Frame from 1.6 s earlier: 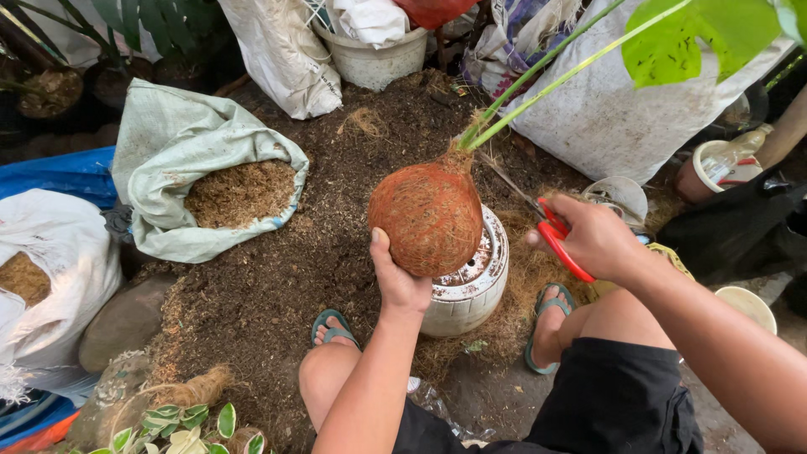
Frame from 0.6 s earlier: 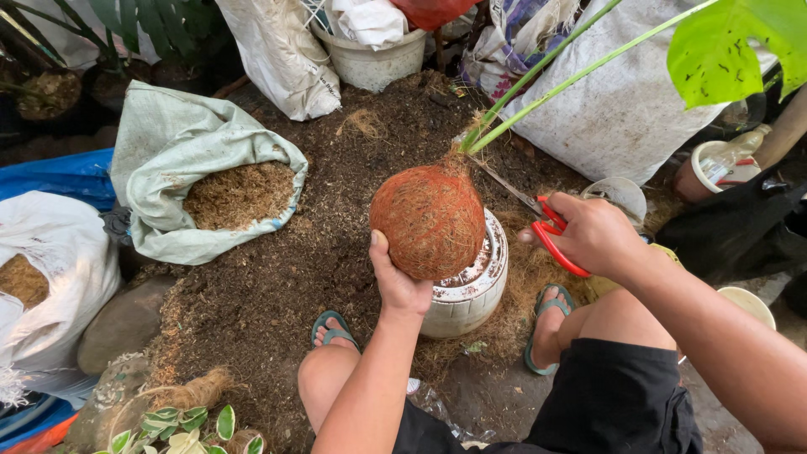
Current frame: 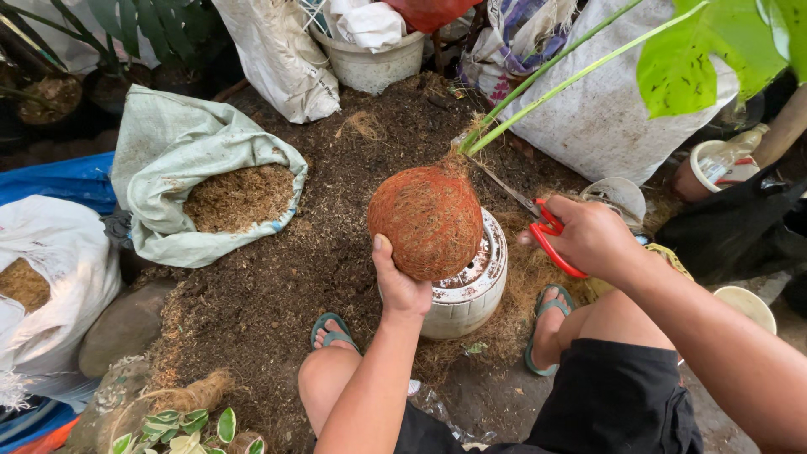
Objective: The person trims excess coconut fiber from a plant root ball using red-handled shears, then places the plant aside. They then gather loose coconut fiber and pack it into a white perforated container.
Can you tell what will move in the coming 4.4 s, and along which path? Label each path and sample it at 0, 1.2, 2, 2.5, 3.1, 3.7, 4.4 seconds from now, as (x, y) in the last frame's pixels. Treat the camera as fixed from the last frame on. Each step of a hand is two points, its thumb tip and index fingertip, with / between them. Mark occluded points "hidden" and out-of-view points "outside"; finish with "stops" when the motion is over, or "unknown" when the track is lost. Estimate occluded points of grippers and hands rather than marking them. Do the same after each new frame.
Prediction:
monstera plant with fiber-wrapped root ball: (425, 223) (445, 231) (439, 228) (431, 224) stops
red-handled shears: (540, 217) (529, 209) (547, 213) (543, 215) (564, 208) (558, 203) (570, 182)
left hand: (378, 240)/(398, 212) (383, 245)/(415, 219) (405, 255)/(384, 207) (407, 253)/(374, 209) (418, 253)/(368, 212) (413, 258)/(364, 215) (396, 255)/(366, 213)
right hand: (521, 242)/(557, 223) (516, 231)/(512, 212) (534, 247)/(570, 214) (533, 249)/(571, 222) (553, 244)/(592, 203) (545, 240)/(583, 195) (547, 210)/(597, 204)

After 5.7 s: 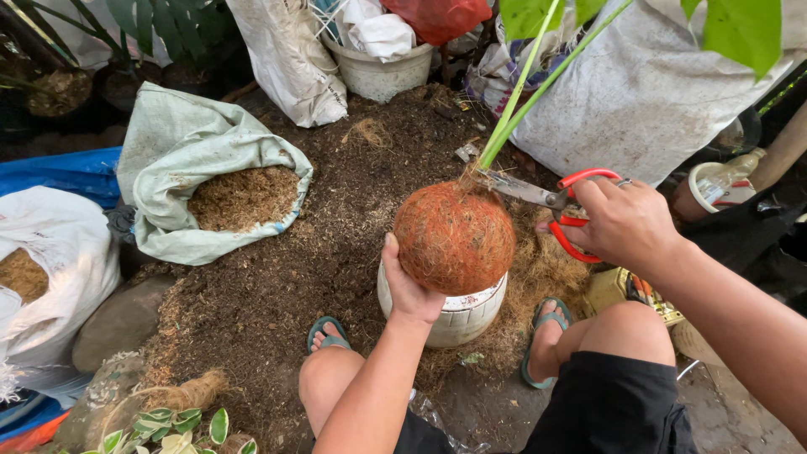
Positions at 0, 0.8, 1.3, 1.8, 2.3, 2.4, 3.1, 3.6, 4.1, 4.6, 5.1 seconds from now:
monstera plant with fiber-wrapped root ball: (453, 237) (442, 231) (440, 232) (444, 233) (431, 229) (433, 233) (454, 236) (448, 257) (451, 255) (451, 261) (454, 242)
red-handled shears: (559, 202) (550, 252) (561, 248) (560, 257) (526, 242) (503, 268) stops
left hand: (388, 236)/(427, 215) (393, 254)/(397, 213) (393, 252)/(399, 212) (393, 257)/(398, 213) (363, 240)/(405, 211) (362, 237)/(407, 205) (406, 255)/(411, 218) (406, 251)/(416, 243) (447, 257)/(405, 242) (407, 248)/(404, 241) (448, 259)/(402, 232)
right hand: (548, 232)/(582, 196) (597, 227)/(539, 300) (617, 229)/(548, 296) (615, 238)/(551, 305) (516, 251)/(528, 253) (497, 266)/(517, 259) (520, 220)/(475, 221) (491, 228)/(466, 231) (488, 224)/(467, 228) (487, 222)/(467, 227) (502, 232)/(477, 222)

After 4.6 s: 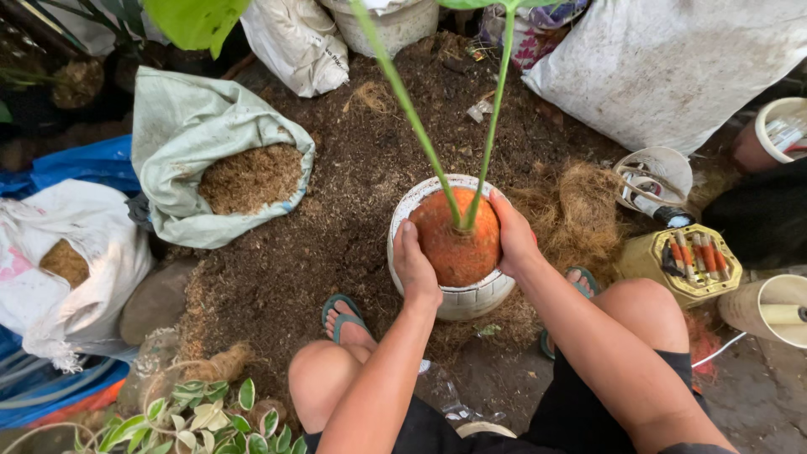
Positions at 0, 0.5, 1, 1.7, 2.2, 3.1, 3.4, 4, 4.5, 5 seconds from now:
monstera plant with fiber-wrapped root ball: (455, 236) (451, 220) (451, 222) (446, 220) (458, 234) (365, 333) (323, 377) (334, 432) (331, 409) outside
left hand: (404, 225)/(406, 215) (439, 242)/(394, 210) (400, 223)/(384, 203) (393, 220)/(403, 193) (412, 211)/(414, 186) (274, 291)/(298, 283) (227, 387)/(258, 374) (262, 394)/(282, 386) (254, 400)/(267, 388) outside
right hand: (494, 191)/(473, 196) (506, 205)/(480, 193) (505, 202)/(477, 192) (486, 207)/(485, 180) (504, 212)/(474, 198) (402, 300)/(362, 261) (338, 315)/(313, 320) (312, 347)/(289, 351) (318, 351)/(300, 357) (263, 364)/(247, 384)

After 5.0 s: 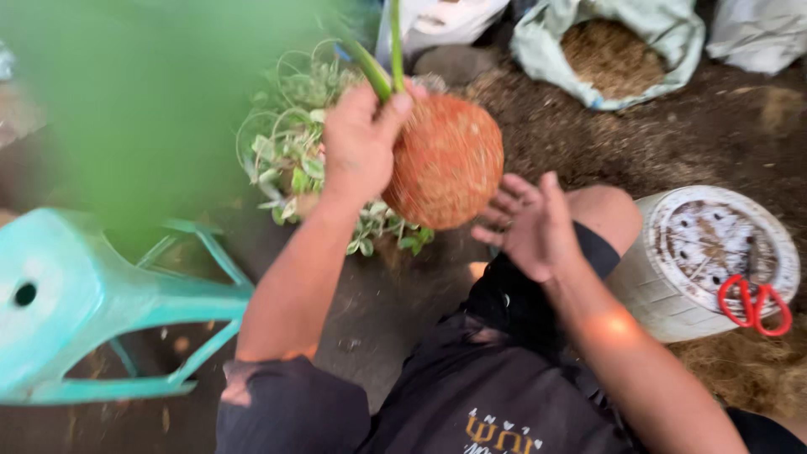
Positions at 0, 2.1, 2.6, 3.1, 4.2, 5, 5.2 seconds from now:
monstera plant with fiber-wrapped root ball: (441, 161) (287, 299) (284, 320) (294, 305) hidden hidden hidden
red-handled shears: (754, 293) hidden hidden (715, 330) outside outside outside
left hand: (398, 102)/(407, 95) (252, 297)/(239, 299) (276, 265)/(260, 263) (273, 280)/(255, 279) (549, 260)/(536, 265) (641, 363)/(619, 353) (612, 340)/(592, 330)

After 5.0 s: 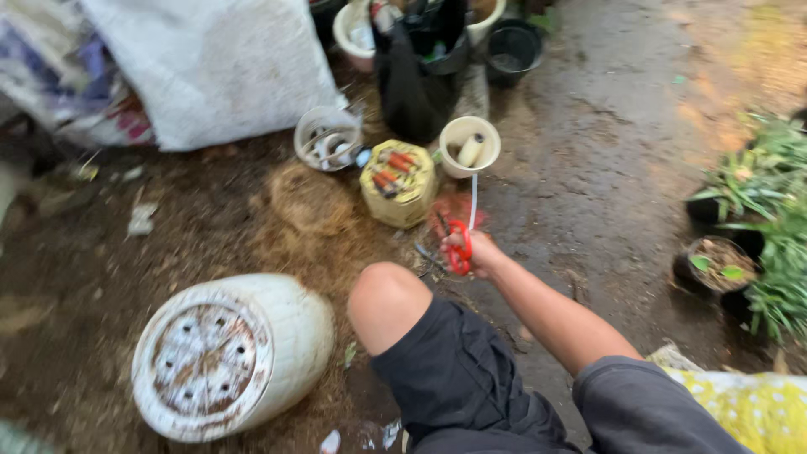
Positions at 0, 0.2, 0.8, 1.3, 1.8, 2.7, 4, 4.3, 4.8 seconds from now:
red-handled shears: (456, 245) (456, 220) (406, 170) (414, 171) (403, 173) stops
bunch of loose coconut fiber: (310, 202) (310, 202) (310, 202) (310, 202) (310, 202) (247, 192) (276, 206) (290, 205) (276, 185)
left hand: (285, 375)/(285, 389) (274, 402)/(274, 417) (272, 445)/outside outside outside (171, 452)/(159, 443) (198, 322)/(185, 314) (203, 335)/(190, 327) (216, 323)/(202, 315)
right hand: (448, 235)/(447, 236) (442, 212)/(446, 203) (408, 183)/(412, 160) (410, 177)/(415, 151) (359, 241)/(359, 228) (297, 200)/(305, 176) (285, 245)/(277, 242) (308, 183)/(326, 166) (298, 154)/(300, 153)

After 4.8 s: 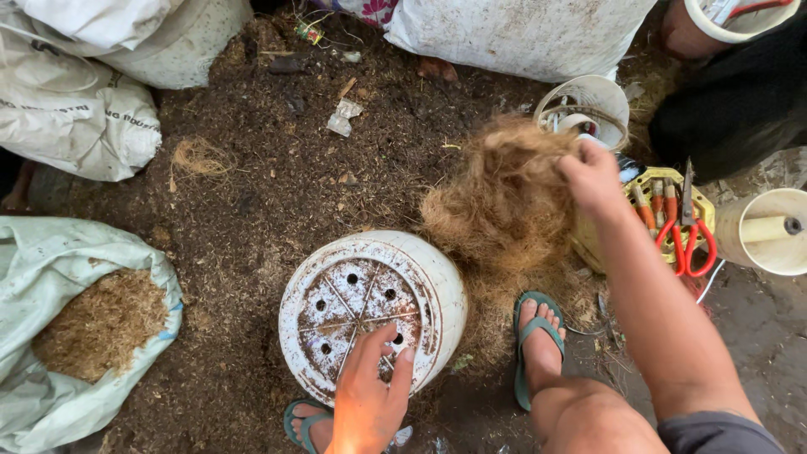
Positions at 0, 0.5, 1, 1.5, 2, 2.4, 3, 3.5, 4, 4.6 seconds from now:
bunch of loose coconut fiber: (511, 187) (587, 126) (510, 230) (393, 319) (457, 265) (525, 214) (478, 250) (346, 331) (385, 326) (424, 278)
left hand: (408, 353)/(391, 327) (402, 339)/(384, 311) (370, 344)/(299, 284) (345, 392)/(343, 334) (284, 372)/(272, 335) (325, 321)/(323, 309) (350, 330)/(314, 285) (358, 354)/(362, 313) (368, 349)/(370, 317) (357, 342)/(353, 314)
right hand: (556, 160)/(557, 158) (686, 100)/(636, 85) (617, 178)/(551, 160) (429, 286)/(392, 246) (531, 207)/(490, 180) (622, 190)/(567, 158) (532, 238)/(482, 211) (398, 337)/(365, 294) (396, 288)/(395, 286) (494, 193)/(480, 189)

